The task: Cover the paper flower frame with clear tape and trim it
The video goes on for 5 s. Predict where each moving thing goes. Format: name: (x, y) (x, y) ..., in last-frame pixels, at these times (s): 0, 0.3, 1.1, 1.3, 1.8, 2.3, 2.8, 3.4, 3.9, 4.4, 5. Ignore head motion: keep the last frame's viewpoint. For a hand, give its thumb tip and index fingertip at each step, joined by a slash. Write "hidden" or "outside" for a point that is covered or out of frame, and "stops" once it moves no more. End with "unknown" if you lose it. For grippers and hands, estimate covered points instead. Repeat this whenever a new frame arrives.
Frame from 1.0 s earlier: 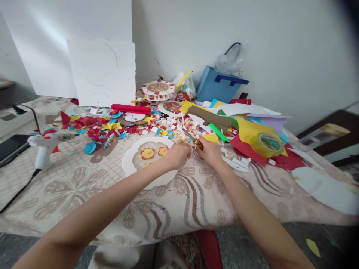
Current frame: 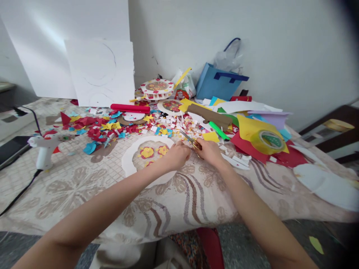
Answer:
white paper flower frame: (149, 160) (149, 160) (149, 160) (149, 160) (149, 153) (147, 151) (148, 150) stops
gold-handled scissors: (192, 140) (198, 140) (188, 145) (187, 148) (192, 142) (192, 146) (192, 149) (190, 140) (189, 143) (188, 143) (185, 138)
left hand: (183, 157)/(187, 162) (182, 157)/(187, 162) (124, 147)/(122, 144) (126, 152)/(123, 148) (133, 143)/(133, 141) (129, 143)/(128, 140) stops
right hand: (194, 147)/(197, 147) (196, 147)/(201, 147) (184, 152)/(190, 154) (182, 154)/(190, 157) (184, 149)/(187, 152) (187, 148)/(195, 153) (186, 151)/(197, 156) (185, 141)/(195, 147) (183, 147)/(195, 151) (182, 147)/(195, 151) (180, 142)/(194, 148)

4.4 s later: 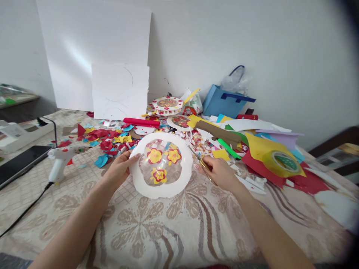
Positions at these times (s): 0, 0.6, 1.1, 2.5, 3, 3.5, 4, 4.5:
white paper flower frame: (161, 164) (161, 164) (162, 165) (160, 167) (160, 174) stops
left hand: (142, 157)/(140, 153) (142, 157)/(140, 153) (142, 157)/(140, 153) (146, 150)/(143, 146) (149, 152)/(147, 149) stops

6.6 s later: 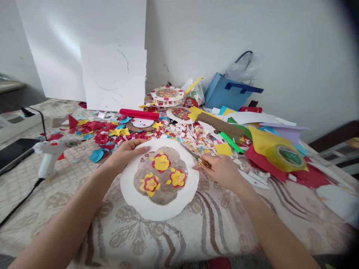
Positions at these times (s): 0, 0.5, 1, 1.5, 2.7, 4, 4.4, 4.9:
white paper flower frame: (160, 177) (159, 180) (159, 182) (160, 184) (159, 187) (160, 193) stops
left hand: (150, 149)/(150, 147) (151, 150)/(151, 148) (152, 151)/(152, 148) (153, 154)/(154, 149) (154, 155)/(155, 151) (157, 158)/(159, 154) stops

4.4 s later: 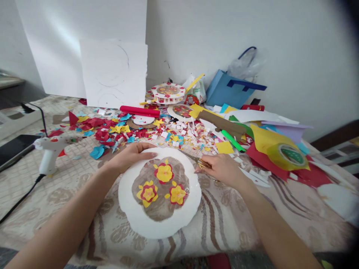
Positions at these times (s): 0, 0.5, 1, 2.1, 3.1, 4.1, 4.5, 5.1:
white paper flower frame: (160, 190) (159, 191) (160, 197) (170, 161) (164, 170) (165, 170) (164, 172) (162, 178)
gold-handled scissors: (199, 162) (204, 157) (203, 155) (210, 144) (202, 156) (203, 156) (209, 151) (204, 154)
left hand: (157, 155)/(159, 152) (157, 156)/(159, 152) (160, 161)/(164, 157) (146, 144)/(144, 147) (145, 145)/(142, 147) (146, 146)/(143, 148) stops
right hand: (194, 170)/(208, 169) (198, 159)/(210, 165) (195, 158)/(206, 165) (201, 148)/(207, 157) (197, 160)/(209, 165) (197, 158)/(210, 164) (203, 151)/(209, 162) (199, 159)/(210, 164)

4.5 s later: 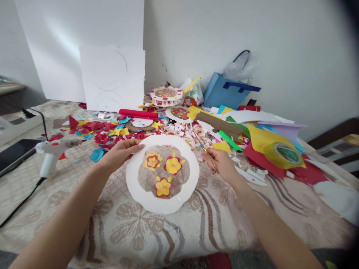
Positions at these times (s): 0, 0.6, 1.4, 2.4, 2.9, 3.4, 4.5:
white paper flower frame: (163, 173) (161, 178) (157, 192) (156, 198) stops
gold-handled scissors: (205, 151) (201, 154) (197, 160) (199, 153) (204, 152) (204, 152) (216, 142)
left hand: (145, 147)/(142, 149) (145, 149)/(144, 149) (154, 153)/(157, 156) (163, 149)/(162, 147) (192, 148)/(191, 145) (188, 142)/(186, 140) (177, 129)/(180, 130)
right hand: (200, 152)/(206, 162) (196, 159)/(207, 164) (189, 164)/(202, 170) (199, 152)/(196, 166) (205, 150)/(199, 168) (204, 150)/(199, 168) (219, 137)/(212, 154)

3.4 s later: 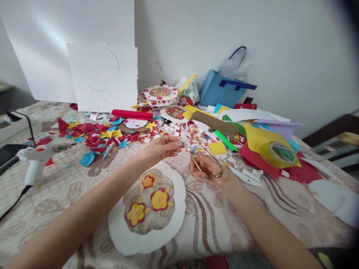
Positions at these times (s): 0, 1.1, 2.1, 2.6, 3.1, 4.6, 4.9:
white paper flower frame: (148, 204) (148, 204) (148, 204) (148, 204) (148, 205) (167, 139) (168, 142)
gold-handled scissors: (197, 155) (209, 144) (204, 149) (189, 161) (187, 161) (214, 145) (214, 145)
left hand: (181, 145)/(179, 142) (172, 130)/(174, 131) (160, 133)/(162, 131) (119, 180)/(117, 181) (128, 183)/(120, 182) (157, 157)/(156, 151) (157, 156)/(156, 151)
right hand: (198, 152)/(193, 171) (213, 140)/(205, 157) (202, 150)/(199, 161) (183, 169)/(188, 172) (181, 169)/(181, 174) (199, 149)/(203, 150) (202, 146)/(202, 150)

